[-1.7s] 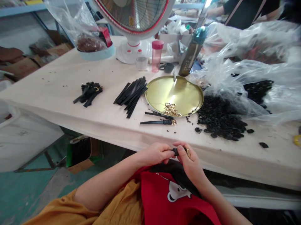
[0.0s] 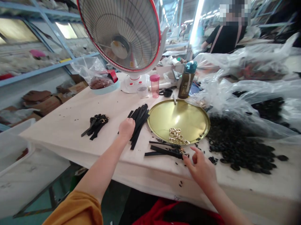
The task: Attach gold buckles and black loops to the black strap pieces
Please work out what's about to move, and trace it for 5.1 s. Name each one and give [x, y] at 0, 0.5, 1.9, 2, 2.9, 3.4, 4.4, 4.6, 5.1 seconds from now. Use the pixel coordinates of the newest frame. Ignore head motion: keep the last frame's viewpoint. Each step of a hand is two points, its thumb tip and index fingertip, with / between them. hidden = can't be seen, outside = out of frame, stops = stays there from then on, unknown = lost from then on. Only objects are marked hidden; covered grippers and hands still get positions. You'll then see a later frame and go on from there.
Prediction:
black strap piece: [130, 115] [182, 220] [190, 195] [191, 198] [176, 213] [174, 200] [189, 203] [191, 213] [196, 224]
small black loop: hidden hidden [217, 173] [217, 175] [206, 186] [199, 178] [197, 200] [198, 209] [199, 222]
left hand: [135, 121]/[134, 124] [199, 215]/[201, 215] [191, 204]/[197, 201] [190, 204]/[197, 204] [188, 196]/[203, 209] [184, 186]/[193, 190] [186, 208]/[185, 220] [191, 223]/outside outside
right hand: [185, 157]/[191, 149] [210, 177]/[205, 171] [219, 174]/[217, 168] [220, 174]/[218, 170] [208, 187]/[208, 184] [201, 176]/[201, 178] [198, 203]/[198, 198] [200, 215]/[199, 207] outside/[201, 221]

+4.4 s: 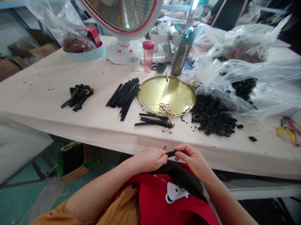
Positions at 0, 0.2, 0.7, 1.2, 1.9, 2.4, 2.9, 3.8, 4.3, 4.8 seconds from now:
black strap piece: [169, 154] [170, 160] [172, 166] [174, 160] [174, 144] [157, 122] [154, 115] [159, 123] [164, 126] [167, 124]
small black loop: [175, 152] [176, 157] [175, 165] [175, 159] [171, 145] hidden hidden hidden hidden hidden
gold buckle: hidden hidden hidden hidden hidden [172, 110] [172, 112] [165, 125] [167, 130] [171, 118]
left hand: [167, 157]/[165, 165] [169, 164]/[167, 172] [173, 171]/[170, 177] [174, 163]/[173, 169] [168, 149]/[173, 142] [158, 121]/[159, 127] [156, 115]/[156, 121] [164, 128]/[164, 131] [166, 132]/[166, 135] [163, 128]/[163, 133]
right hand: [176, 153]/[176, 151] [176, 160]/[176, 156] [176, 167]/[176, 165] [176, 160]/[176, 158] [173, 144]/[171, 143] [181, 115]/[180, 114] [175, 113]/[175, 116] [165, 124]/[166, 123] [168, 132]/[168, 131] [175, 119]/[174, 117]

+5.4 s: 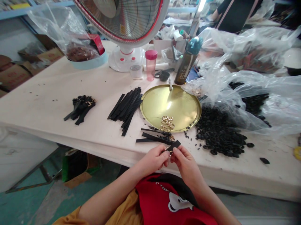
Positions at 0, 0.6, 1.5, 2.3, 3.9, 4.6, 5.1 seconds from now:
black strap piece: [172, 148] [177, 157] [169, 144] [173, 145] hidden hidden [173, 163]
gold buckle: [171, 153] [171, 157] [177, 140] hidden hidden hidden [189, 160]
left hand: [170, 153]/[168, 158] [172, 162]/[170, 168] [169, 146]/[169, 150] [173, 148]/[173, 152] unknown
right hand: [174, 149]/[173, 153] [175, 158]/[176, 160] [206, 125]/[204, 125] [193, 139]/[192, 131] unknown

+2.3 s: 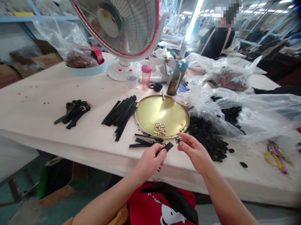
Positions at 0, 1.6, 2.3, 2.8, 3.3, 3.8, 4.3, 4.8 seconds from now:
black strap piece: [165, 149] hidden hidden [164, 166] [165, 168] [166, 180] [165, 180] [165, 191]
gold buckle: hidden hidden hidden [177, 163] [174, 166] [177, 177] [174, 179] [178, 190]
small black loop: [178, 141] hidden hidden hidden [166, 169] [167, 180] [166, 180] hidden

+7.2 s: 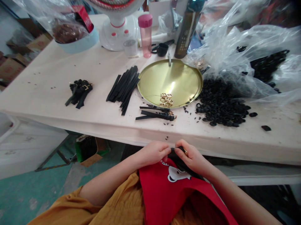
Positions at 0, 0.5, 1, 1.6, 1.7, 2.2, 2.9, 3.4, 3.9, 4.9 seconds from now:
bunch of black straps with gold buckles: [157, 114] [157, 114] [157, 114] [157, 114] [157, 114] [157, 114] [155, 113] [77, 87] [77, 90] [77, 90]
black strap piece: [173, 151] [170, 150] [171, 153] [173, 147] [173, 146] [169, 138] hidden hidden hidden hidden
black strap piece: hidden hidden hidden hidden hidden hidden hidden hidden [109, 89] [179, 137]
gold buckle: [185, 152] [182, 149] [184, 154] [186, 146] [185, 146] hidden hidden hidden hidden hidden
left hand: [170, 150]/[166, 160] [172, 154]/[168, 157] [172, 157]/[169, 162] [172, 151]/[169, 157] [172, 149]/[169, 156] [168, 139]/[164, 139] [141, 111]/[143, 109] [83, 91]/[80, 85] [113, 85]/[112, 87] [180, 137]/[178, 135]
right hand: [175, 149]/[176, 151] [174, 146]/[176, 152] [175, 151]/[176, 156] [177, 143]/[175, 147] [177, 142]/[173, 144] [176, 134]/[171, 131] [177, 121]/[177, 117] unknown

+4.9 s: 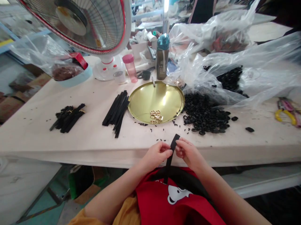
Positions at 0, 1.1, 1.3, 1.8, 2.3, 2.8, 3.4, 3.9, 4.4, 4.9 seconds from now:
black strap piece: [171, 153] [162, 137] [160, 142] [158, 147] [153, 160] [160, 141] [154, 143] [149, 132] [145, 129] [145, 137]
small black loop: hidden hidden [192, 119] [181, 116] [168, 136] [166, 136] [159, 141] hidden hidden hidden
gold buckle: hidden hidden hidden hidden hidden hidden hidden hidden [158, 117] [152, 134]
left hand: [172, 153]/[170, 151] [166, 131]/[166, 135] [164, 134]/[164, 134] [163, 136]/[163, 137] [159, 148]/[163, 146] [157, 145]/[159, 149] [151, 145]/[152, 150] [146, 135]/[149, 139] [142, 132]/[143, 138] [152, 135]/[151, 138]
right hand: [175, 141]/[180, 146] [181, 126]/[180, 127] [191, 119]/[192, 119] [181, 118]/[181, 117] [169, 135]/[169, 136] [167, 134]/[167, 134] [160, 139]/[161, 136] [154, 132]/[156, 131] [160, 118]/[159, 118] [153, 135]/[154, 134]

